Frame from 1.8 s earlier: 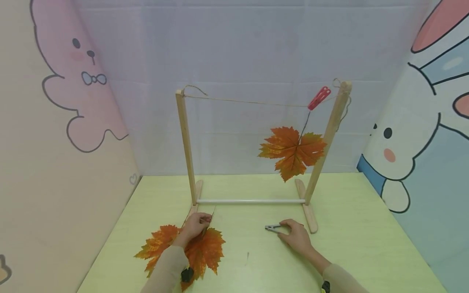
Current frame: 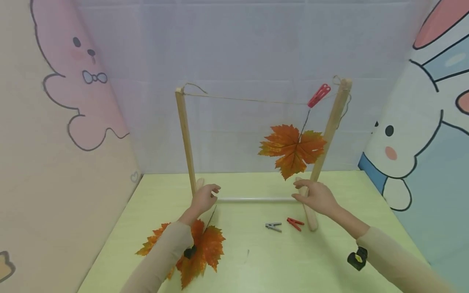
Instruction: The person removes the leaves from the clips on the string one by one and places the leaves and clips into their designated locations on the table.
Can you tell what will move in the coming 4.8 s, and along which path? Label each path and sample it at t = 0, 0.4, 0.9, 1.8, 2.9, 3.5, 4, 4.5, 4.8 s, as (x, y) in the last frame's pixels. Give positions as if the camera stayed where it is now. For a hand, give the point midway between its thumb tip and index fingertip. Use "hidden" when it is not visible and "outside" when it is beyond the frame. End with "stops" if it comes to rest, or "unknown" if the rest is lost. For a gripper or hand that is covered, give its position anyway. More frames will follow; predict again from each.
orange maple leaf: (292, 149) (292, 149) (292, 149) (292, 149) (292, 149) (292, 149) (298, 152) (300, 154) (302, 160)
left hand: (217, 193) (228, 182) (236, 159) (263, 138) (281, 136) (295, 133) (302, 130) (306, 125) (308, 128)
right hand: (291, 192) (292, 177) (299, 160) (321, 121) (329, 88) (325, 90) (322, 91) stops

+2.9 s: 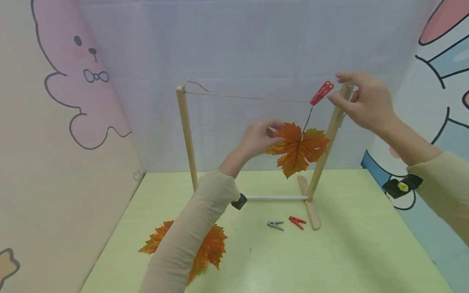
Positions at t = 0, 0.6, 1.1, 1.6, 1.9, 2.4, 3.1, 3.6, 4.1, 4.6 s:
orange maple leaf: (298, 148) (298, 148) (300, 150) (302, 153) (304, 158) (302, 160) (294, 160) (286, 164) (275, 169) (261, 176)
red clothespin: (322, 93) (322, 93) (321, 93) (321, 93) (321, 94) (321, 94) (323, 91) (324, 86) (323, 81) (322, 82)
left hand: (283, 134) (297, 131) (304, 128) (308, 124) (310, 126) (310, 127) (305, 129) (296, 134) (284, 140) (269, 147)
right hand: (332, 86) (328, 87) (325, 88) (324, 88) (323, 88) (324, 87) (328, 82) (331, 78) (329, 75) (329, 75)

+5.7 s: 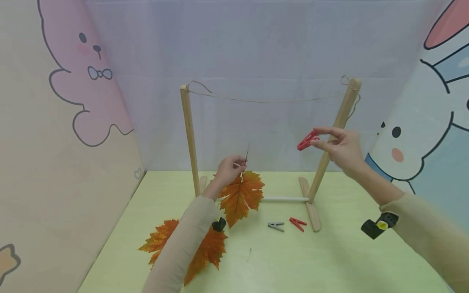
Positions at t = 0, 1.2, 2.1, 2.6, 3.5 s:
orange maple leaf: (239, 195) (227, 213) (225, 234) (230, 244) (230, 248)
red clothespin: (308, 141) (306, 192) (304, 213) (300, 225) (297, 238)
left hand: (246, 165) (233, 183) (232, 200) (234, 209) (235, 216)
right hand: (310, 136) (310, 191) (308, 211) (304, 222) (300, 236)

